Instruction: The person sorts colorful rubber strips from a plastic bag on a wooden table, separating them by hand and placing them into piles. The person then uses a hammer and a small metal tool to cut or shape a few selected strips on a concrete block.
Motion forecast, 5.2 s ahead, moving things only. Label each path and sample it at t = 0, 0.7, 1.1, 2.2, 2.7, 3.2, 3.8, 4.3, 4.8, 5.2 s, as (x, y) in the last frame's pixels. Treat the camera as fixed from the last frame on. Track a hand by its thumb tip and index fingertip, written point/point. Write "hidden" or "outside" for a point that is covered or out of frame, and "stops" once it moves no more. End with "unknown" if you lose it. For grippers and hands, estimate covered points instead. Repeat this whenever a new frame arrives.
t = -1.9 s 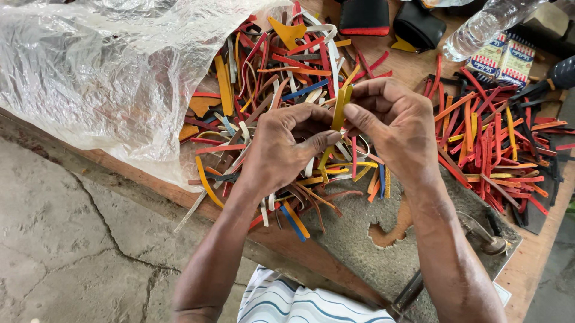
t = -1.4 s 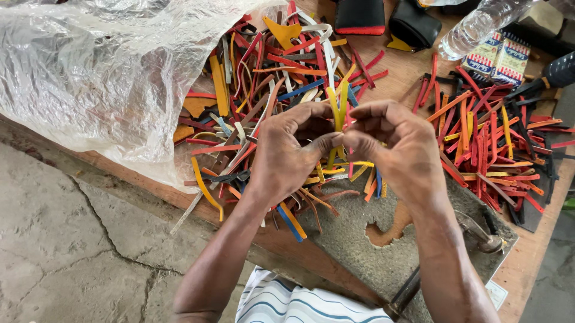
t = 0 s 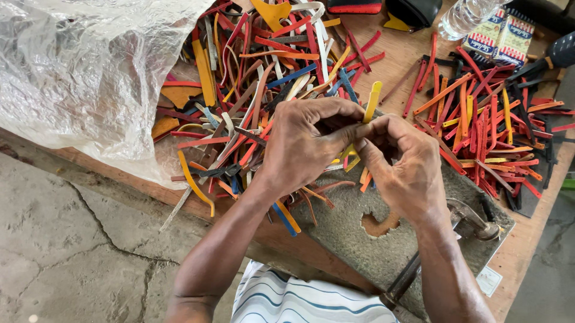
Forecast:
yellow rubber strip: (370, 109) (407, 135) (408, 145) stops
long white rubber strip: hidden (312, 125) (289, 71) (306, 79) (248, 62) stops
orange-red rubber strip: hidden (315, 115) (315, 115) (315, 115) (315, 115) (328, 90) (345, 62) (335, 67) (262, 78) (262, 78)
left hand: (364, 133)/(365, 120) (285, 144)/(281, 136) (284, 127)/(279, 123) (286, 132)/(288, 107) (297, 135)/(285, 110) (302, 168)/(289, 94) (282, 148)/(263, 85) (322, 128)/(320, 99) (275, 137)/(264, 106) (289, 174)/(260, 123)
right hand: (360, 144)/(361, 138) (364, 164)/(371, 152) (317, 135)/(318, 131) (329, 135)/(324, 124) (332, 147)/(333, 129) (337, 113)/(334, 107) (335, 95)/(334, 84) (344, 88)/(335, 73) (352, 114)/(361, 103) (329, 131)/(328, 99)

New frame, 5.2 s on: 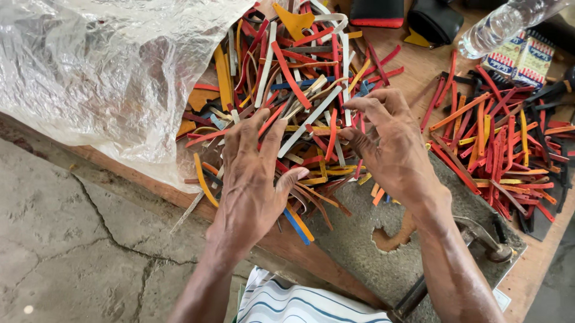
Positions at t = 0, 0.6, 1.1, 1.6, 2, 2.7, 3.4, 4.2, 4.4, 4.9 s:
heap of multicolored rubber strips: (280, 113) (279, 118) (277, 122) (280, 123) (278, 121) (274, 124) (267, 128) (286, 128) (278, 125) (278, 125)
dark red rubber strip: hidden hidden hidden hidden hidden hidden hidden hidden (309, 102) (322, 108)
left hand: (304, 175)/(280, 123) (316, 179)/(306, 143) (262, 144)/(262, 129) (284, 168)/(272, 120) (262, 148)/(261, 118) (318, 203)/(324, 170) (293, 186)/(296, 170) (267, 116)/(267, 128) (279, 105)/(271, 110) (312, 118)/(309, 118)
right hand: (345, 136)/(346, 105) (329, 131)/(311, 107) (326, 144)/(324, 128) (330, 135)/(302, 123) (326, 115)/(328, 102) (303, 113)/(292, 102) (298, 104)/(296, 92) (334, 106)/(332, 92) (334, 109)/(340, 78) (316, 126)/(315, 101)

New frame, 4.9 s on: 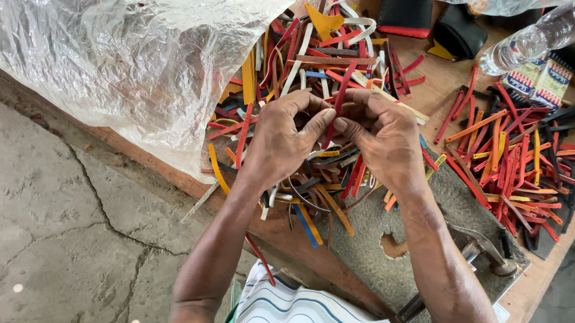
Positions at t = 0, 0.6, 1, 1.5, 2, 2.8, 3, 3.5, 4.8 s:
heap of multicolored rubber strips: (304, 120) (304, 120) (304, 120) (304, 120) (304, 120) (304, 120) (304, 120) (304, 120) (280, 93)
dark red rubber strip: (339, 103) (328, 73) (328, 73) hidden hidden hidden hidden hidden hidden
pale yellow rubber strip: hidden (300, 129) (282, 114) (294, 102) (318, 91) (292, 99) (292, 99) (292, 99) hidden
red rubber strip: (261, 258) (261, 258) (238, 252) (268, 184) (287, 135) (336, 148) (383, 152) (422, 170) (420, 173)
left hand: (332, 113)/(327, 112) (271, 134)/(277, 123) (247, 270)/(260, 262) (281, 217)/(282, 203) (296, 148)/(278, 129) (338, 161)/(323, 131) (364, 177)/(359, 147) (384, 226)/(392, 209) (362, 111)/(411, 87)
right hand: (335, 120)/(336, 95) (310, 129)/(304, 122) (301, 121)/(303, 111) (307, 108)/(318, 108) (337, 108)/(343, 109) (354, 139)/(351, 114) (390, 156)/(391, 136) (428, 163)/(429, 152) (427, 167)/(429, 157)

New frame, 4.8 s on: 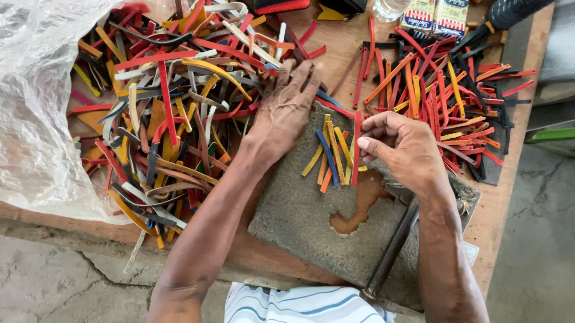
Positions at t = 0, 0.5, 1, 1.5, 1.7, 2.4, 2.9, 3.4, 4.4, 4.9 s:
heap of multicolored rubber strips: (175, 117) (135, 89) (156, 100) stops
red rubber strip: (356, 148) (357, 143) (356, 142) (320, 138) (310, 135) (312, 134) (239, 85) (243, 96) stops
curled brown and white strip: hidden hidden (262, 143) (262, 143) (262, 143) (262, 143) (262, 143) (262, 143) (291, 150) (327, 200)
left hand: (284, 100)/(321, 61) (223, 88)/(243, 75) (231, 114)/(275, 78) (322, 143)/(322, 125) (311, 137)/(314, 121) (313, 130)/(313, 118) (238, 99)/(234, 87) (323, 151)/(325, 137) (281, 152)/(272, 137) (326, 182)/(311, 157)
right hand: (361, 139)/(362, 127) (364, 134)/(365, 122) (366, 133)/(367, 121) (348, 126)/(350, 116) (356, 135)/(360, 122) (334, 149)/(338, 133) (383, 128)/(378, 121) (342, 160)/(332, 146) (325, 167)/(327, 137) (343, 129)/(340, 121)

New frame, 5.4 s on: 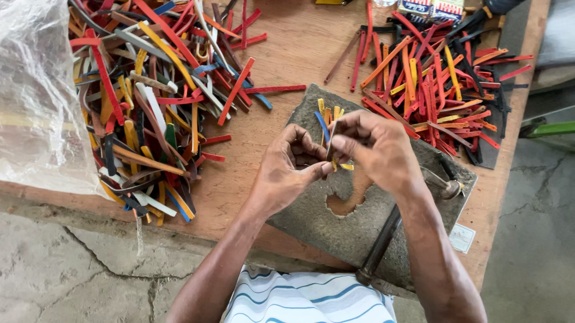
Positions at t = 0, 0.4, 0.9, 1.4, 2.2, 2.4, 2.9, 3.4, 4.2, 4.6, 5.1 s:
gray concrete slab with a hole: (358, 190) (358, 190) (358, 190) (358, 190) (355, 189) (355, 184) (373, 195) (363, 201) stops
curled brown and white strip: (332, 144) (333, 148) (325, 144) (238, 127) hidden hidden hidden hidden hidden hidden hidden
left hand: (328, 168)/(310, 148) (330, 172)/(313, 153) (324, 170)/(330, 155) (321, 189)/(319, 178) (303, 152)/(296, 110) (303, 159)/(298, 107) (305, 179)/(309, 135) (371, 140)/(391, 118) (385, 142)/(384, 129) (385, 141)/(379, 132) (391, 130)/(381, 127)
right hand: (336, 144)/(332, 131) (340, 131)/(338, 130) (329, 125)/(329, 126) (307, 117)/(295, 102) (356, 154)/(356, 138) (356, 157)/(358, 143) (368, 166)/(369, 152) (389, 130)/(390, 126) (397, 126)/(391, 140) (395, 125)/(387, 136) (398, 122)/(388, 133)

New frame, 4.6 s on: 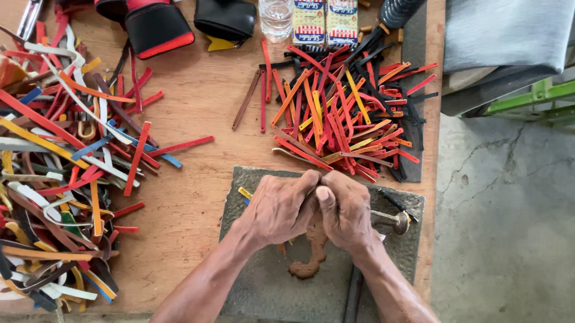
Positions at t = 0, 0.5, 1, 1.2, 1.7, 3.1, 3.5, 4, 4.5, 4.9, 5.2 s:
metal hammer: (358, 272) (358, 272) (358, 272) (358, 272) (375, 285) (269, 260) (272, 261) (258, 242) (254, 261) stops
small black metal punch: (393, 200) (393, 200) (393, 200) (393, 200) (393, 200) (398, 198) (424, 244) (409, 245) (415, 236) stops
small bunch of yellow, blue and orange strips: (277, 231) (277, 231) (277, 231) (277, 231) (284, 206) (305, 273) (305, 273) (305, 273) (305, 273) (323, 279) (324, 277)
left hand: (319, 196)/(309, 189) (321, 185)/(311, 181) (310, 184)/(307, 175) (290, 190)/(292, 180) (272, 223)/(273, 199) (295, 235)/(278, 220) (288, 224)/(277, 206) (261, 205)/(244, 184) (289, 242)/(291, 206) (293, 248)/(312, 240) (303, 243)/(314, 235)
right hand: (319, 185)/(320, 189) (320, 184)/(319, 187) (331, 181)/(336, 179) (350, 250)/(379, 233) (362, 277)/(390, 255) (400, 205)/(404, 189) (401, 243)/(407, 237) (384, 241)/(393, 239) (386, 234)/(397, 231) (384, 229)/(399, 230) (386, 234)/(398, 233)

